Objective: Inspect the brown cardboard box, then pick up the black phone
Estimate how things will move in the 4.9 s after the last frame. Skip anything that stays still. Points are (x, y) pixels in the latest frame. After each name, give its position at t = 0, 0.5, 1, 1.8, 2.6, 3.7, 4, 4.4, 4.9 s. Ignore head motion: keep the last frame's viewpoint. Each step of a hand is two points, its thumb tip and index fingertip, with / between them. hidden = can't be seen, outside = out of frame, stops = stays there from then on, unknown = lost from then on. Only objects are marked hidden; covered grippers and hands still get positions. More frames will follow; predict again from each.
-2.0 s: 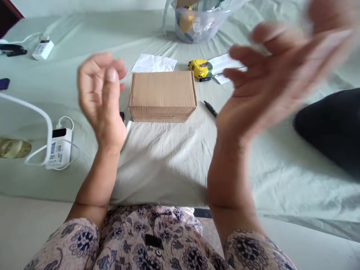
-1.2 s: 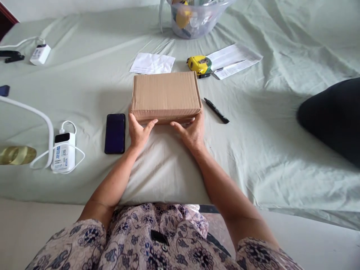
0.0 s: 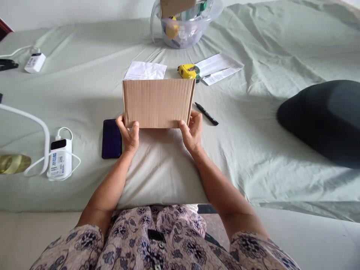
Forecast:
brown cardboard box: (159, 103) (165, 109) (160, 106) (166, 108) (165, 104) (158, 106) (156, 103) stops
left hand: (136, 123)/(125, 116) (140, 125)/(131, 117) (133, 125)/(127, 116) (148, 126)/(133, 114) (156, 126)/(153, 112) (157, 133)/(157, 120) (146, 128)/(145, 112) (137, 124)/(139, 109) (136, 121)/(132, 103)
right hand: (180, 122)/(184, 113) (205, 119)/(193, 114) (190, 124)/(195, 100) (192, 117)/(196, 104) (180, 119)/(180, 106) (186, 117)/(182, 110) (180, 117)/(179, 117) (173, 127)/(173, 127) (169, 125)/(173, 128)

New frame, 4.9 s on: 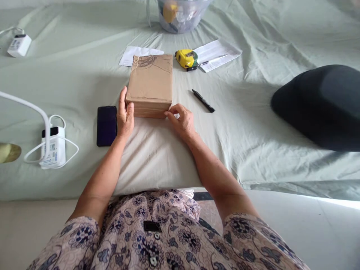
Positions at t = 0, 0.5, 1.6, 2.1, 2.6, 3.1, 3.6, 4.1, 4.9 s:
brown cardboard box: (150, 85) (153, 82) (151, 84) (153, 83) (146, 81) (141, 81) stops
black marker pen: (203, 100) (203, 100) (203, 100) (203, 100) (202, 99) (185, 92) (185, 104) (186, 106) (187, 100)
left hand: (132, 106)/(127, 88) (143, 110)/(133, 98) (147, 107)/(127, 89) (148, 108)/(128, 91) (141, 106)/(121, 88) (138, 105)/(118, 88) (138, 105)/(117, 87) (138, 104)/(119, 89) (121, 99)/(112, 86)
right hand: (166, 111)/(169, 115) (165, 112)/(171, 110) (173, 104)/(171, 101) (170, 105)/(170, 101) (205, 99)/(202, 96) (187, 101)/(182, 92) (184, 113)/(179, 101) (181, 108)/(179, 103) (182, 107)/(182, 102)

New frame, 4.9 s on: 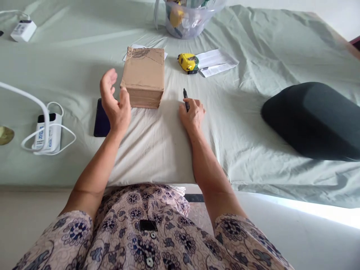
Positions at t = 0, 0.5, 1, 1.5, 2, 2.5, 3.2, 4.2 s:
black phone: (102, 119) (102, 119) (102, 119) (107, 117) (117, 118) (118, 118) (138, 118) (150, 115)
right hand: (181, 106)/(181, 102) (181, 108)/(181, 102) (181, 108)/(181, 103) (182, 106)/(184, 101) (184, 100)/(184, 97) (167, 105)/(165, 110) (156, 151)/(142, 138) (162, 147)/(159, 138)

